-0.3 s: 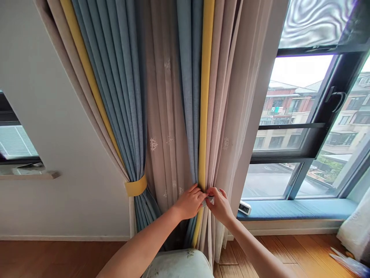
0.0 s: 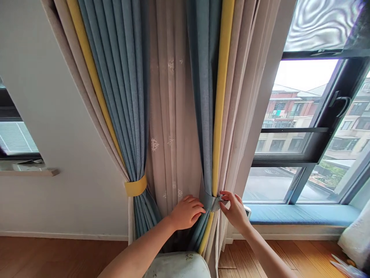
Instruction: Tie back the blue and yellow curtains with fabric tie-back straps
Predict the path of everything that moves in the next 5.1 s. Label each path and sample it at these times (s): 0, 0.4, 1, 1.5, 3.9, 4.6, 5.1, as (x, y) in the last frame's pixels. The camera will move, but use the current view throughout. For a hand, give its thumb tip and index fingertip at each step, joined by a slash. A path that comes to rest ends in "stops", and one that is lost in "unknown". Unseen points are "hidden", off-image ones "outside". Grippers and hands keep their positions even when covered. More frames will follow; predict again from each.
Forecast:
blue fabric tie-back strap: (212, 202) (222, 202) (198, 193) (198, 193) (198, 193) (206, 191) (259, 202)
left hand: (201, 213)/(206, 213) (182, 221)/(187, 222) (128, 190)/(127, 189) (137, 193)/(138, 188) outside (205, 195)/(204, 193) (174, 209)/(180, 200)
right hand: (222, 201)/(221, 194) (231, 200)/(231, 192) (151, 193)/(151, 194) (141, 186)/(143, 187) (226, 259)/(227, 262) (208, 196)/(208, 199) (270, 201)/(270, 205)

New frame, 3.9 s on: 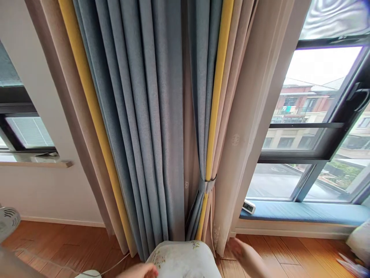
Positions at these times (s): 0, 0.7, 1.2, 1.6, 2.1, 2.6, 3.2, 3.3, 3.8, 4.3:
blue, yellow and beige curtain: (132, 124) (132, 124) (132, 124) (132, 124) (132, 124) (132, 124) (130, 118) (129, 118) (120, 123) (118, 126)
blue fabric tie-back strap: (208, 185) (212, 183) (265, 195) (258, 207) (239, 238) (151, 270) stops
left hand: outside/(162, 277) (210, 187)/(209, 186) (179, 200)/(186, 192) (225, 261)/(217, 222) outside (160, 248)/(162, 244) (173, 194)/(165, 183) (173, 187)/(161, 178) (176, 202)/(180, 202) (163, 193)/(158, 185)
right hand: (229, 248)/(231, 250) (213, 189)/(213, 192) (277, 195)/(277, 199) unknown

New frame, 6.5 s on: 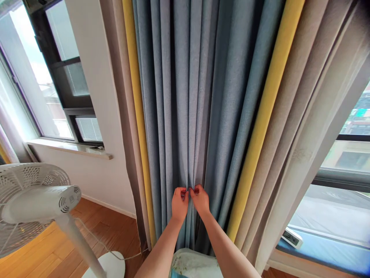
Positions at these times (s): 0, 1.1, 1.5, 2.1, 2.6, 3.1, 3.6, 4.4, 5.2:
left hand: (186, 192)/(186, 190) (188, 196)/(191, 196) (172, 186)/(170, 182) (184, 193)/(186, 194) (184, 194)/(186, 194) (161, 188)/(158, 185) (180, 194)/(181, 194) (166, 189)/(166, 188) (180, 198)/(183, 195)
right hand: (191, 188)/(193, 191) (190, 189)/(192, 191) (190, 190)/(191, 190) (188, 191)/(188, 193) (187, 190)/(187, 192) (188, 189)/(189, 189) (185, 190)/(185, 191) (183, 189)/(185, 190) (181, 189)/(184, 190)

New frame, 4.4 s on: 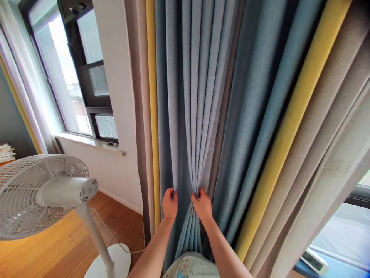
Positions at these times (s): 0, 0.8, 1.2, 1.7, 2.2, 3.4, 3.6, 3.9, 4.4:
left hand: (176, 191)/(175, 190) (190, 201)/(193, 199) (164, 184)/(160, 180) (185, 193)/(185, 195) (185, 195)/(186, 192) (159, 184)/(147, 180) (160, 183)/(160, 184) (180, 193)/(179, 193) (184, 202)/(189, 197)

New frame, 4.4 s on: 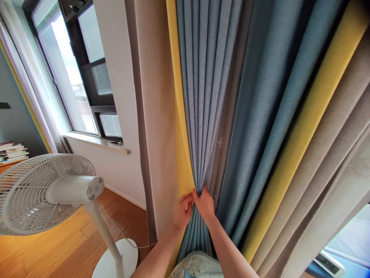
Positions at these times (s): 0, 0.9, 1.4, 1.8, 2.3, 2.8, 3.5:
left hand: (190, 201)/(194, 196) (187, 195)/(188, 195) (166, 193)/(159, 184) (160, 189)/(161, 189) (190, 203)/(194, 201) (173, 188)/(168, 181) (190, 192)/(179, 181)
right hand: (195, 189)/(198, 189) (193, 189)/(196, 190) (195, 190)/(198, 190) (194, 190)/(198, 190) (192, 190)/(196, 191) (190, 194)/(194, 186) (183, 203)/(183, 192)

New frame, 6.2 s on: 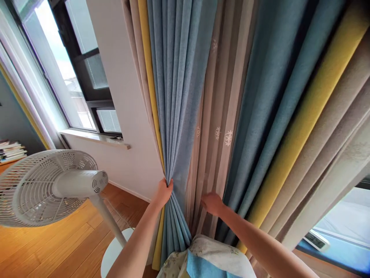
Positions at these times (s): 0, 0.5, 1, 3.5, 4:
blue, yellow and beige curtain: (172, 127) (179, 129) (181, 126) hidden (182, 129)
blue fabric tie-back strap: (208, 267) (222, 249) (236, 229) hidden (204, 185)
left hand: (171, 180)/(172, 181) (180, 181)/(180, 177) (181, 183)/(178, 174) unknown

